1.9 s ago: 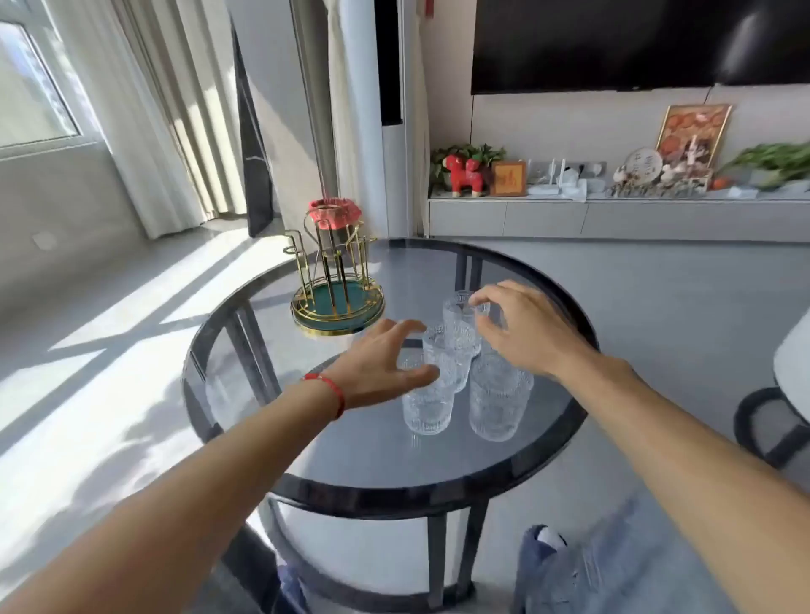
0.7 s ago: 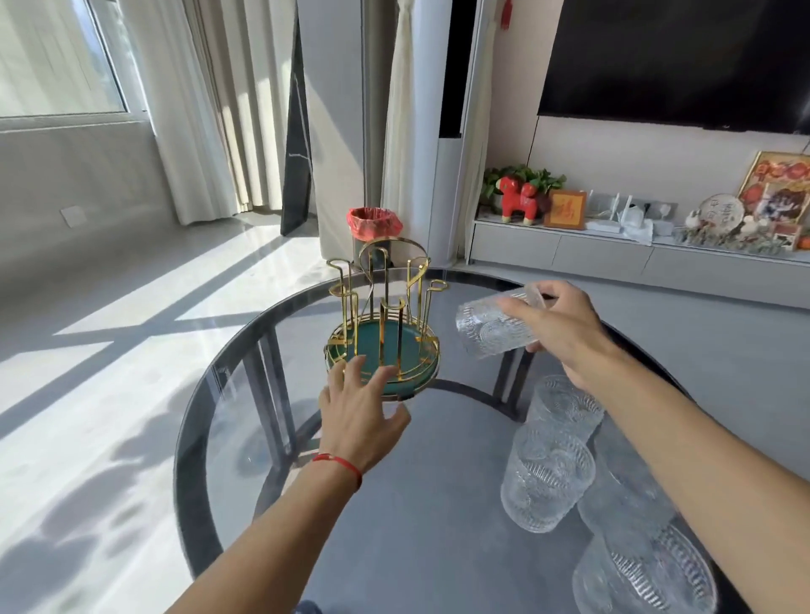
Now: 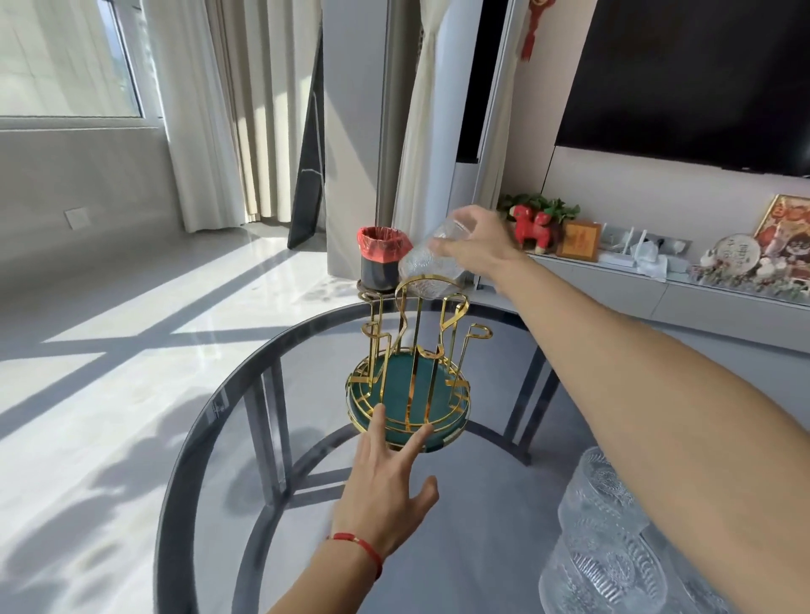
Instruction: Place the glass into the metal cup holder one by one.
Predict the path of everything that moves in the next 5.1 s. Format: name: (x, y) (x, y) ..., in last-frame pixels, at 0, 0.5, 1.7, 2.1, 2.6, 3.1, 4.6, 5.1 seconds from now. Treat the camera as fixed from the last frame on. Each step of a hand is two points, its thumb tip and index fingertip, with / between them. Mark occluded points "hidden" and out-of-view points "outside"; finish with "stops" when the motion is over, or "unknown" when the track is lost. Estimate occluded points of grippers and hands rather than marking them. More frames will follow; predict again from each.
clear ribbed glass: (437, 257) (409, 306) stops
clear ribbed glass: (601, 572) (601, 572) (598, 576) (535, 522) (497, 437) (545, 320) (455, 326) (455, 326)
left hand: (438, 477)/(429, 421) (435, 472)/(429, 419) outside/(579, 489) (577, 538)/(503, 447) (483, 447)/(445, 406) (433, 471)/(428, 418) (429, 473)/(423, 421) outside
right hand: (428, 244)/(452, 214) (402, 302)/(394, 274) (657, 487)/(619, 468) (627, 489)/(598, 477) (525, 414)/(497, 419) (558, 297)/(578, 279) (507, 321)/(499, 297) (747, 543)/(712, 514)

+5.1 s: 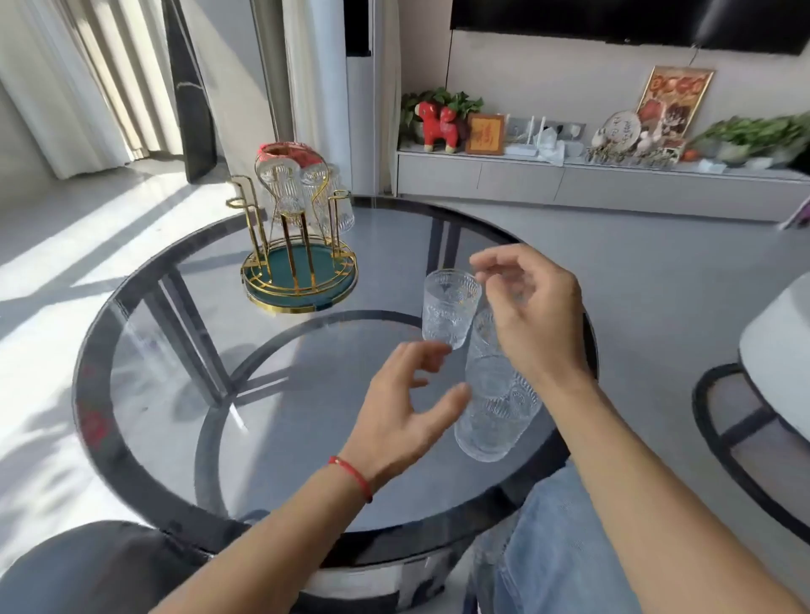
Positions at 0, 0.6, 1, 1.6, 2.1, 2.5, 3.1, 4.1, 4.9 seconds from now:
clear ribbed glass: (495, 413) (408, 358) (344, 303) (348, 225) (226, 128) (232, 170) (245, 211) stops
clear ribbed glass: (490, 347) (490, 347) (490, 347) (490, 347) (490, 347) (490, 347) (490, 347) (490, 347) (418, 317)
left hand: (467, 389)/(454, 352) (438, 360)/(408, 309) (331, 295)/(321, 284) (304, 324)/(292, 286) (313, 326)/(300, 290) (314, 326)/(301, 292) (307, 324)/(299, 292) (478, 371)/(452, 318) (423, 322)/(391, 281)
right hand: (493, 279)/(472, 266) (440, 352)/(432, 317) (368, 292)/(371, 288) (345, 206)/(382, 185) (205, 113)/(236, 66) (206, 159)/(226, 116) (234, 194)/(235, 177) (474, 284)/(461, 277) (457, 298)/(448, 290)

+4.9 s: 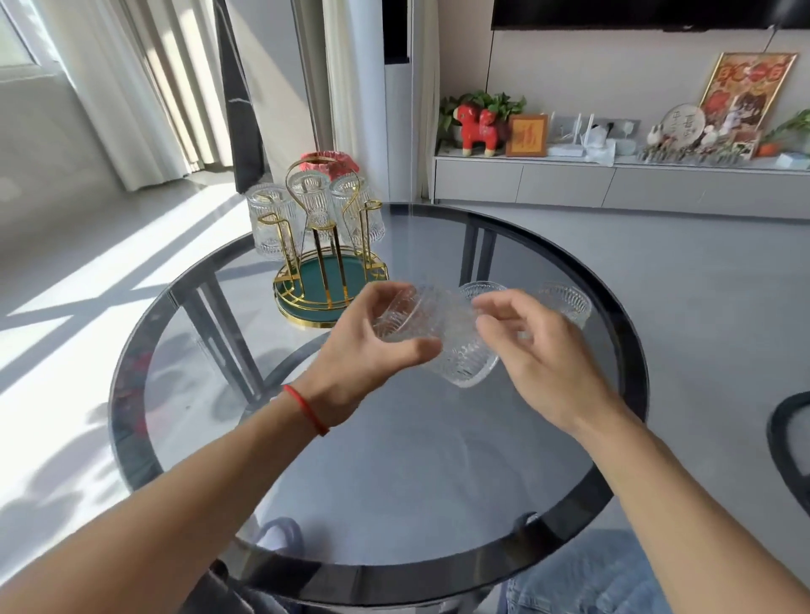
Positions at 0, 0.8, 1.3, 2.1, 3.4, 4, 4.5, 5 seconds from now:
clear ribbed glass: (438, 335) (394, 189) (370, 221) (371, 233) stops
clear ribbed glass: (481, 306) (481, 306) (481, 306) (481, 306) (398, 325) (264, 195) (268, 228) (276, 251)
left hand: (441, 343)/(411, 296) (362, 349)/(342, 297) (361, 350)/(340, 302) (370, 350)/(350, 303) (387, 329)/(373, 303) (347, 362)/(337, 311) (349, 362)/(337, 317) (347, 363)/(337, 320)
right hand: (480, 317)/(471, 307) (382, 166)/(412, 146) (353, 205)/(371, 177) (419, 252)/(409, 238) (421, 316)/(402, 323) (249, 185)/(274, 137) (249, 215)/(259, 174) (262, 231)/(274, 203)

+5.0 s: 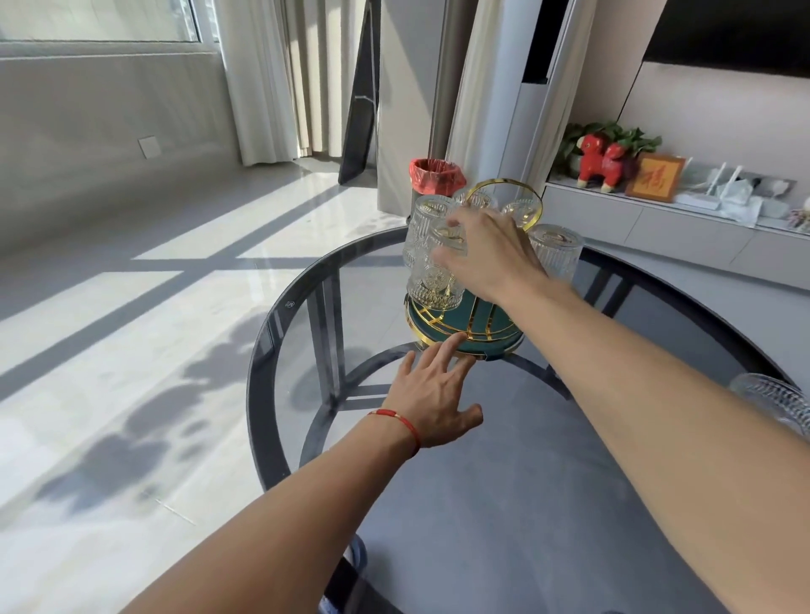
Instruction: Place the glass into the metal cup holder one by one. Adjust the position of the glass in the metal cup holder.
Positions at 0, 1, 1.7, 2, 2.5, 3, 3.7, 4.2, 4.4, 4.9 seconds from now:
clear ribbed glass: (552, 257) (552, 257) (552, 257) (552, 257) (552, 257) (552, 257) (552, 257) (532, 276) (537, 278) (547, 278)
clear ribbed glass: (769, 405) (755, 428) (582, 387) (570, 354) (532, 249) (499, 275) (464, 285) stops
left hand: (483, 405)/(473, 352) (608, 444)/(598, 403) (601, 369)/(544, 331) (529, 324)/(522, 320) (483, 376)/(470, 334) (492, 381)/(480, 327) (464, 374)/(451, 339) (466, 373)/(448, 331) stops
right hand: (436, 247)/(449, 218) (721, 426)/(768, 415) (603, 385)/(593, 362) (601, 351)/(610, 328) (526, 242)/(558, 188) (482, 252)/(496, 218) (571, 257)/(582, 234) (514, 262)/(552, 219) (515, 267)/(551, 221) (522, 259)/(543, 221)

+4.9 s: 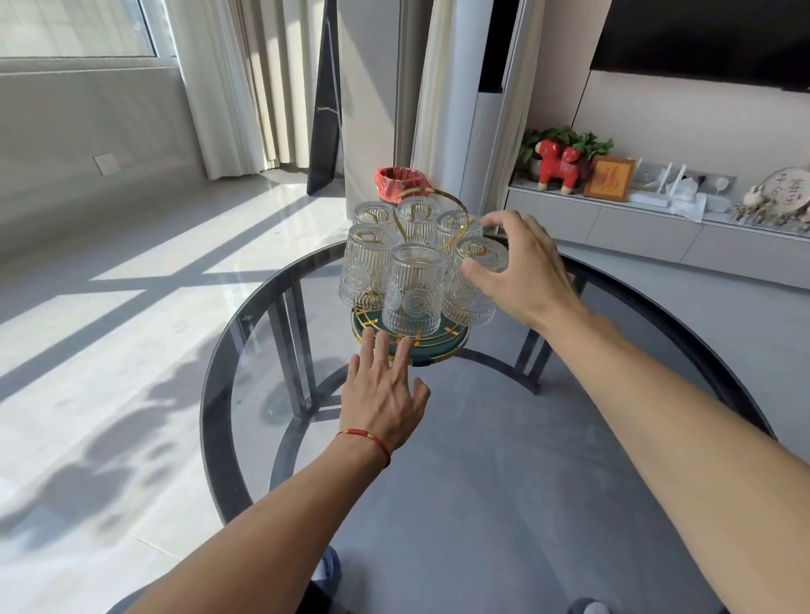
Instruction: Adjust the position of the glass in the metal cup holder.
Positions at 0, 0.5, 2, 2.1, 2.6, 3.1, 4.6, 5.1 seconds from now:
right hand: (463, 262)/(482, 225) (410, 298)/(405, 257) (426, 302)/(412, 262) (426, 303)/(410, 264) (430, 298)/(413, 263) (483, 211)/(468, 223) (475, 166)/(446, 200) (461, 146)/(431, 185)

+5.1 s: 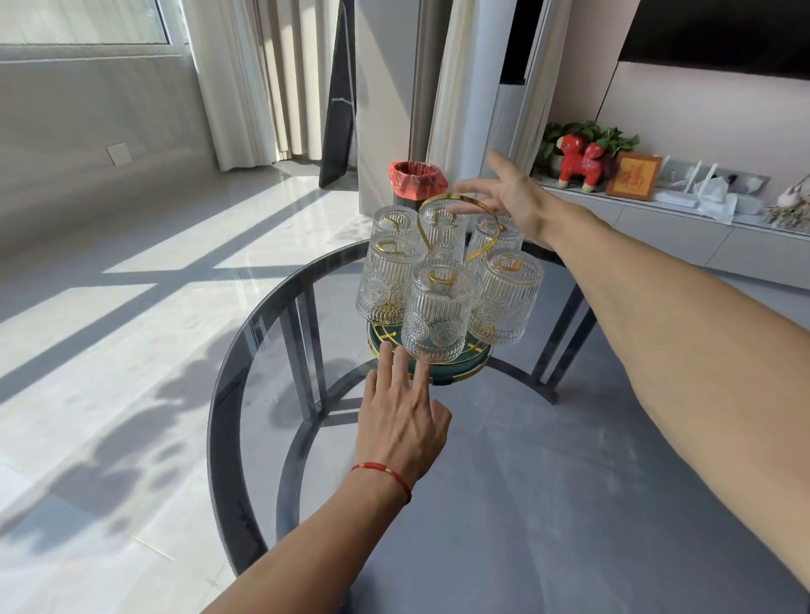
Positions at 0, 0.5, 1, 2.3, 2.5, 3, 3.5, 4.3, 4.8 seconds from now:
right hand: (494, 148)/(457, 189) (480, 148)/(441, 199) (472, 149)/(437, 199) (466, 153)/(435, 202) (461, 139)/(429, 181) (392, 144)/(389, 186) (384, 148)/(382, 193) (419, 190)/(394, 205) (386, 266)/(373, 245)

